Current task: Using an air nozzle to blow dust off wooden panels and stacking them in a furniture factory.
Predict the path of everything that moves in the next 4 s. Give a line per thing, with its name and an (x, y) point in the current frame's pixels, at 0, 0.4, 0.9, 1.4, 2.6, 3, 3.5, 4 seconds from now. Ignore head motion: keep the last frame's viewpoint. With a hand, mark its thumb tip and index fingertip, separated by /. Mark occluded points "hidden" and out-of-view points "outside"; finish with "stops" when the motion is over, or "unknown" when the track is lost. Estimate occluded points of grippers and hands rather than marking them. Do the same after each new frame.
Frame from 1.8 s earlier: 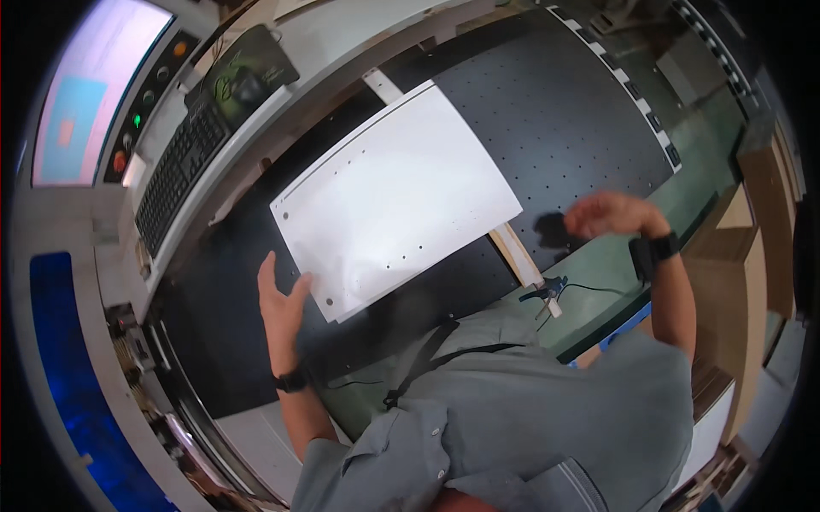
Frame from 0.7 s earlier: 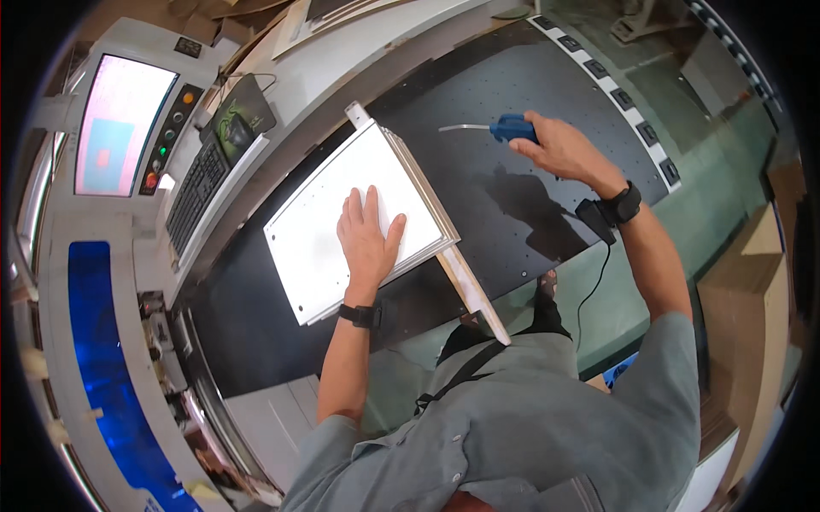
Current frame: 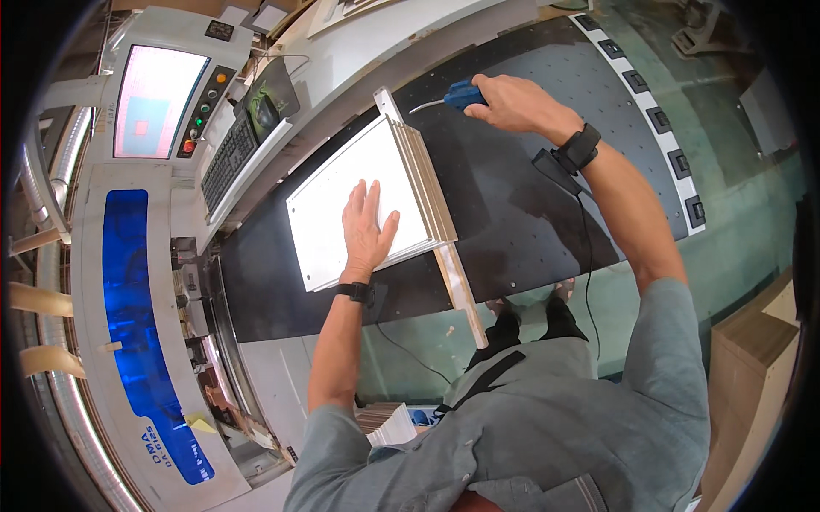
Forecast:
blue air blow gun: (463, 95) (458, 94) (459, 103) (471, 128) (463, 132) (468, 138) (501, 186) (500, 191)
right hand: (472, 108)/(483, 90) (467, 108)/(480, 95) (469, 118)/(481, 104) (480, 142)/(491, 127) (473, 144)/(483, 130) (481, 152)/(489, 137) (512, 196)/(519, 180) (511, 203)/(520, 188)

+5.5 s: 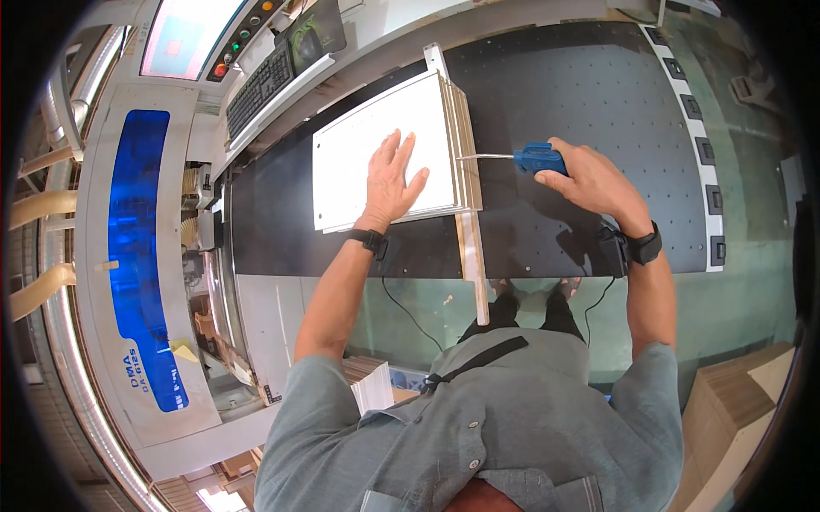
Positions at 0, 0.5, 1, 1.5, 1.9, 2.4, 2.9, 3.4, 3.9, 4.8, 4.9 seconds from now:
stack of white drilled panels: (395, 154) (395, 154) (395, 154) (395, 154) (395, 154) (401, 157) (406, 163) (356, 210) (342, 258) (350, 264) (351, 264)
blue air blow gun: (537, 159) (543, 172) (564, 113) (533, 272) (480, 301) stops
left hand: (425, 172)/(410, 136) (427, 171)/(413, 136) (422, 170)/(410, 137) (349, 189)/(336, 163) (312, 191)/(331, 185) (325, 163)/(349, 163) (330, 156)/(354, 156) (321, 162)/(341, 167) (319, 182)/(334, 190) (316, 177)/(340, 187) (314, 177)/(340, 187)
right hand: (542, 176)/(555, 156) (551, 187)/(564, 170) (560, 149)/(573, 135) (513, 282)/(518, 263) (492, 316)/(500, 275) (448, 101)/(483, 117) (455, 104)/(470, 117) (326, 210)/(389, 204) (336, 319)/(379, 318) (366, 323)/(405, 317) (367, 324)/(405, 316)

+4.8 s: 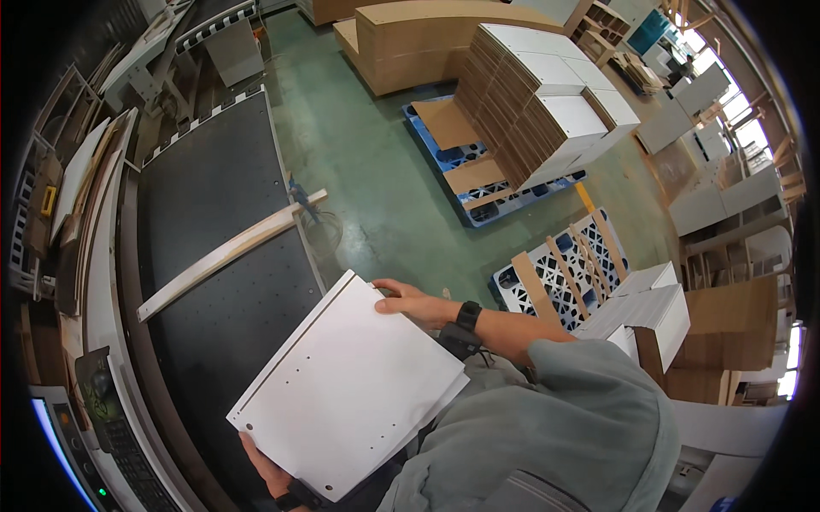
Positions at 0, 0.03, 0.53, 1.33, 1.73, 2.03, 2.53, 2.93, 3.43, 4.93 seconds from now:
stack of white drilled panels: (348, 387) (348, 386) (348, 389) (266, 424) (267, 418) (263, 419) (271, 417) (275, 387) (418, 245) (432, 97)
left hand: (240, 431)/(259, 412) (240, 432)/(258, 412) (249, 447)/(263, 422) outside/(235, 499) outside/(275, 495) outside/(264, 507) (284, 502)/(257, 491) (267, 467)/(254, 457) (321, 349)/(302, 342) (386, 80)/(395, 92)
right hand: (377, 306)/(371, 287) (377, 306)/(370, 287) (368, 301)/(359, 285) (297, 332)/(252, 260) (316, 341)/(263, 277) (299, 352)/(244, 296) (292, 371)/(233, 323) (326, 354)/(256, 291) (502, 170)/(460, 153) (466, 72)/(466, 80)

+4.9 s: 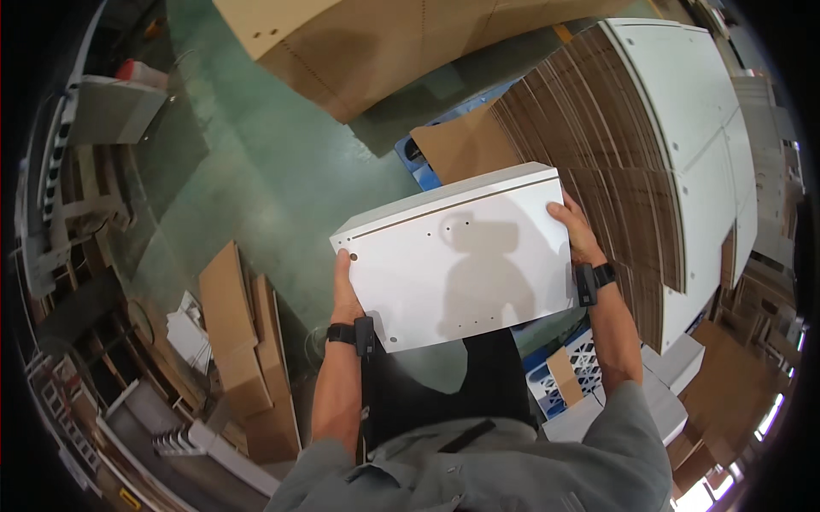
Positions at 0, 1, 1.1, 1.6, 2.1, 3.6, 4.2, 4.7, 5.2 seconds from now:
stack of white drilled panels: (459, 260) (442, 171) (441, 171) (446, 168) (455, 167) (462, 164) stops
left hand: (343, 248)/(371, 240) (372, 174)/(386, 171) (370, 175)/(383, 173) (375, 170)/(387, 170) (389, 164)/(400, 162) (397, 130)/(379, 120) (417, 139)/(409, 139) (434, 129)/(431, 123) (443, 116)/(442, 123)
right hand: (549, 205)/(539, 185) (484, 124)/(483, 127) (482, 126)/(484, 126) (499, 201)/(495, 200) (495, 185)/(488, 183) (507, 181)/(499, 178) (494, 170)/(488, 173) (497, 174)/(494, 176) (491, 177)/(487, 177)

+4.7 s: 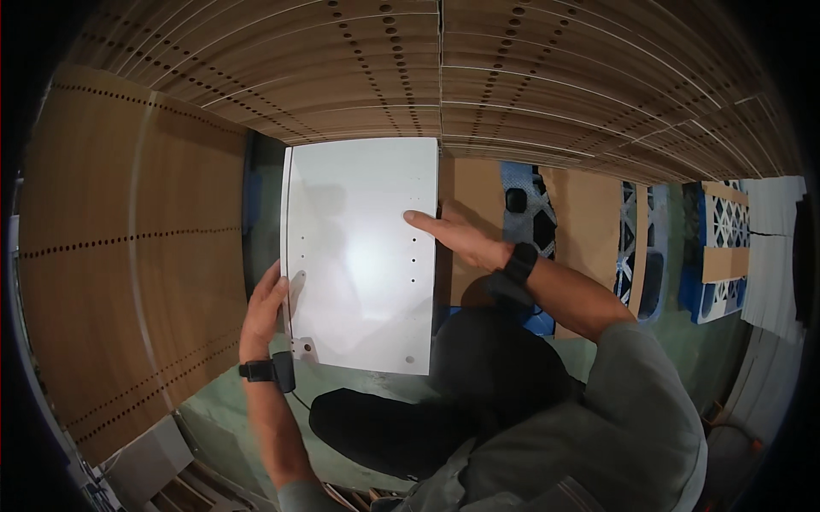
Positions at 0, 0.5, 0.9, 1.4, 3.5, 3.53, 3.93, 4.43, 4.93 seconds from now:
stack of white drilled panels: (360, 253) (353, 262) (358, 261) (360, 256) (325, 307) (324, 310) (342, 309) (346, 306) (350, 289)
left hand: (285, 276)/(287, 261) (277, 248)/(299, 243) (286, 232)/(311, 234) (297, 235)/(316, 239) (302, 336)/(313, 305) (301, 336)/(311, 305) (313, 330)/(322, 298) (335, 327)/(345, 298) (371, 310)/(386, 280)
right hand: (406, 217)/(420, 209) (410, 226)/(413, 222) (405, 222)/(413, 220) (409, 222)/(420, 227) (413, 209)/(405, 210) (414, 209)/(407, 210) (418, 195)/(418, 191) (435, 195)/(427, 193) (426, 208)/(419, 200)

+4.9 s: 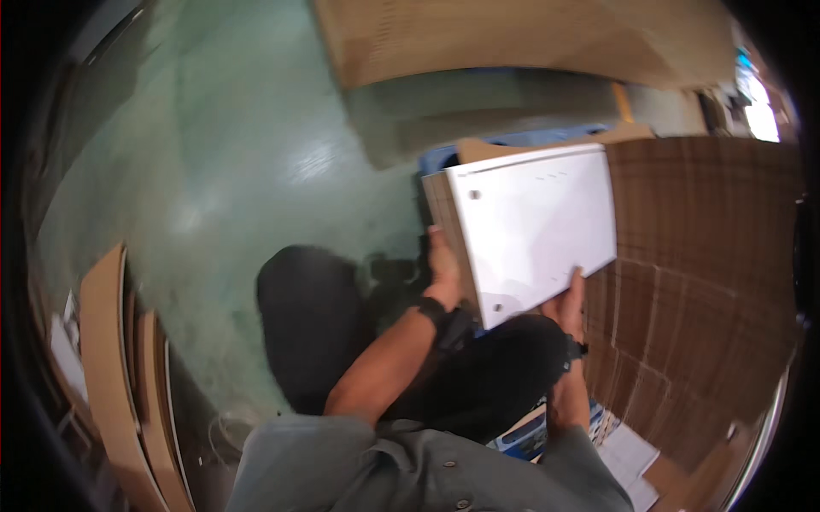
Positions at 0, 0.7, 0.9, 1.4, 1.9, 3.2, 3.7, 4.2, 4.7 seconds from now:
stack of white drilled panels: (529, 230) (536, 224) (547, 229) (559, 212) stops
left hand: (435, 231)/(458, 233) (431, 231)/(452, 234) (436, 196)/(446, 190) (421, 236)/(403, 228) outside/(378, 492) (57, 397)/(86, 398) unknown
right hand: (580, 267)/(564, 253) (571, 265)/(550, 258) (576, 268)/(562, 260) (575, 310)/(556, 322) (531, 495)/(525, 491) unknown

